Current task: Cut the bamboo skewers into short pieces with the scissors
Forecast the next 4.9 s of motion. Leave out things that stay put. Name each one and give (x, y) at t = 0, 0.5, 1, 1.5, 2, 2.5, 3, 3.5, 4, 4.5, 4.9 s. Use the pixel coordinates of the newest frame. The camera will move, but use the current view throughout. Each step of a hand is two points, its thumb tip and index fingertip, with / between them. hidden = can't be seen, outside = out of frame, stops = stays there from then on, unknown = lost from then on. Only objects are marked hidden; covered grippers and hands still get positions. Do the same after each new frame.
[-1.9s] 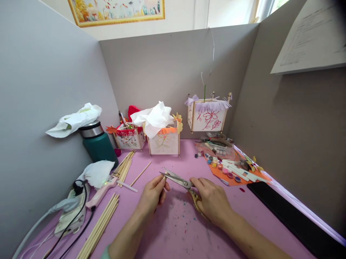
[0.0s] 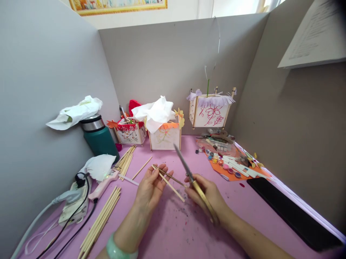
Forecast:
gold-handled scissors: (194, 183) (204, 174) (194, 174) (190, 178) (190, 178) (191, 180) (190, 179) (191, 180) stops
pair of short bamboo skewers: (169, 182) (168, 199) (161, 194) (160, 192) stops
left hand: (159, 170)/(156, 167) (177, 180)/(180, 187) (170, 174)/(174, 168) (166, 171)/(167, 169) (166, 173)/(168, 168) (166, 175)/(169, 167) (165, 174)/(167, 167) (164, 174)/(169, 165) (165, 175)/(169, 168) stops
right hand: (186, 188)/(185, 183) (202, 188)/(195, 181) (193, 182)/(192, 176) (197, 186)/(191, 176) (198, 187)/(191, 176) (199, 187)/(194, 184) (197, 188)/(192, 180) (194, 184)/(194, 188) (197, 187)/(191, 179) (199, 187)/(192, 179) (198, 187)/(194, 185)

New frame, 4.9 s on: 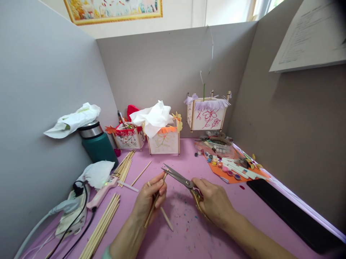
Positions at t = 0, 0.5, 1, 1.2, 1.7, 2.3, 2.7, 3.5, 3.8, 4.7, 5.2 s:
gold-handled scissors: (191, 186) (191, 185) (190, 184) (192, 183) (190, 185) (190, 185) (190, 187) (200, 184) (205, 190) (209, 168) (198, 178)
pair of short bamboo skewers: (157, 200) (157, 200) (155, 200) (156, 199) (157, 200) (157, 200) (157, 200) (157, 194) (160, 193) (168, 191) (171, 217)
left hand: (164, 180)/(167, 174) (165, 180)/(166, 173) (164, 181)/(167, 171) (163, 180)/(166, 171) (164, 180)/(166, 172) (164, 181)/(167, 173) (164, 182)/(167, 174) (159, 176)/(159, 168) (159, 177)/(158, 173) (173, 183)/(172, 175) (188, 197)/(194, 194)
right hand: (198, 191)/(194, 189) (198, 191)/(193, 188) (196, 190)/(195, 192) (197, 188)/(192, 183) (196, 192)/(191, 189) (197, 192)/(191, 183) (196, 193)/(193, 192) (212, 192)/(202, 181) (215, 193)/(209, 190) (199, 175)/(199, 169) (192, 187)/(190, 180)

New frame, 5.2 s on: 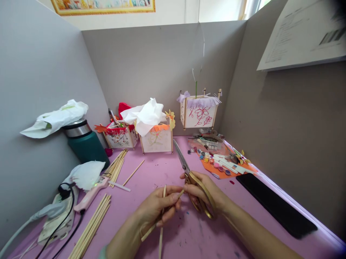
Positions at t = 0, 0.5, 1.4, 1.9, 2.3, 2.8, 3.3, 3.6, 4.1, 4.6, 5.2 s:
gold-handled scissors: (189, 175) (184, 183) (184, 184) (183, 183) (183, 185) (182, 184) (183, 185) (188, 176) (184, 182) (185, 184) (183, 181)
pair of short bamboo skewers: (163, 215) (152, 202) (151, 202) (151, 202) (150, 203) (150, 201) (150, 201) (151, 200) (151, 206) (141, 162) (142, 186)
short bamboo skewer: (134, 173) (134, 173) (134, 173) (134, 173) (134, 173) (134, 173) (134, 173) (134, 173) (134, 173) (138, 179) (145, 190)
left hand: (179, 195)/(185, 192) (160, 177)/(163, 185) (161, 179)/(163, 186) (160, 177)/(161, 179) (160, 179)/(162, 180) (159, 178)/(161, 180) (158, 178)/(161, 172) (157, 177)/(159, 171) (161, 178)/(161, 181) (145, 163)/(142, 164) (157, 172)/(156, 165)
right hand: (184, 184)/(182, 178) (191, 187)/(184, 179) (191, 188)/(187, 187) (190, 189)/(184, 182) (190, 189)/(187, 189) (189, 189)/(183, 183) (189, 188)/(186, 191) (184, 184)/(182, 181) (180, 189)/(186, 197) (180, 190)/(188, 198) (185, 188)/(183, 177)

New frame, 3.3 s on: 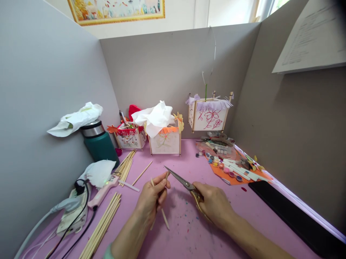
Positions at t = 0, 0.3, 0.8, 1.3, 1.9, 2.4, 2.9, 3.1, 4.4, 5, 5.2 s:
gold-handled scissors: (192, 189) (197, 180) (194, 185) (195, 187) (192, 184) (191, 187) (191, 190) (188, 191) (194, 184) (197, 182) (202, 179)
pair of short bamboo skewers: (159, 202) (160, 201) (161, 208) (150, 163) (151, 187) (152, 190) (152, 193) (152, 193) (150, 186) (156, 193) (156, 194)
short bamboo skewer: (142, 173) (142, 173) (142, 173) (147, 180) (155, 191) (153, 200) (153, 201) (153, 200) (159, 197) (169, 182) (172, 182)
left hand: (168, 180)/(170, 174) (166, 179)/(168, 173) (170, 180)/(171, 183) (153, 164)/(150, 165) (167, 173)/(165, 166) (166, 177)/(167, 174) (166, 179)/(167, 177) (167, 178)/(168, 173) (162, 175)/(162, 168) (163, 172)/(163, 179) (166, 177)/(165, 179)
right hand: (198, 192)/(195, 195) (194, 187)/(191, 184) (189, 192)/(196, 201) (190, 193)/(198, 202) (194, 191)/(192, 180) (196, 194)/(192, 189) (198, 195)/(194, 195) (196, 197)/(194, 198) (193, 190)/(194, 190) (188, 192)/(188, 187) (194, 186)/(193, 181)

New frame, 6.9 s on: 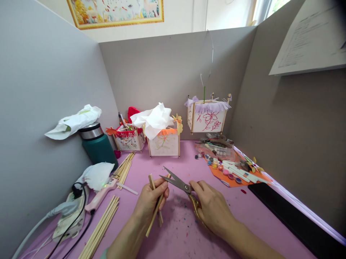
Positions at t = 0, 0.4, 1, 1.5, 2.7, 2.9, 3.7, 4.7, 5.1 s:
gold-handled scissors: (189, 191) (188, 190) (188, 192) (188, 190) (191, 184) (198, 183) (188, 187) (177, 195) (176, 198)
pair of short bamboo skewers: (156, 199) (157, 202) (157, 201) (157, 199) (156, 200) (157, 200) (153, 190) stops
short bamboo skewer: (157, 206) (159, 209) (157, 213) (157, 209) (156, 205) (156, 205) (161, 203) stops
left hand: (168, 182)/(168, 193) (172, 185)/(171, 194) (173, 187)/(169, 198) (170, 183)/(170, 187) (167, 181)/(171, 176) (166, 181)/(170, 174) (165, 179)/(167, 181) (165, 176)/(163, 186) (163, 176)/(161, 186)
right hand: (197, 198)/(190, 188) (194, 197)/(188, 184) (193, 197)/(190, 195) (194, 196)/(188, 186) (194, 190)/(192, 191) (193, 189)/(191, 185) (184, 198)/(187, 195) (173, 201)/(171, 202) (170, 206)/(178, 214)

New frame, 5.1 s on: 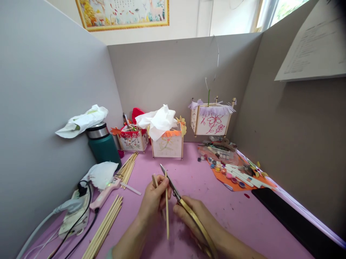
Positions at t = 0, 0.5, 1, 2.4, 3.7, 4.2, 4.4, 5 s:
gold-handled scissors: (180, 199) (193, 190) (193, 191) (192, 193) (192, 192) (191, 192) (191, 192) (197, 186)
pair of short bamboo skewers: (157, 189) (146, 191) (150, 182) (141, 213) (141, 213) (141, 213) (141, 213) hidden
short bamboo skewer: (167, 205) (150, 195) (152, 181) (143, 213) (143, 213) (143, 213) (143, 213) hidden
short bamboo skewer: hidden hidden hidden hidden (162, 204) (160, 196) (160, 193) (159, 189)
left hand: (168, 177)/(166, 187) (157, 174)/(154, 173) (149, 194)/(152, 182) (138, 172)/(134, 170) (176, 218)/(184, 228) unknown
right hand: (175, 208)/(182, 215) (191, 200)/(198, 198) (192, 202)/(197, 197) (192, 203)/(197, 200) (194, 202)/(196, 199) (193, 202)/(197, 200) (193, 202)/(196, 200) (198, 180)/(187, 196)

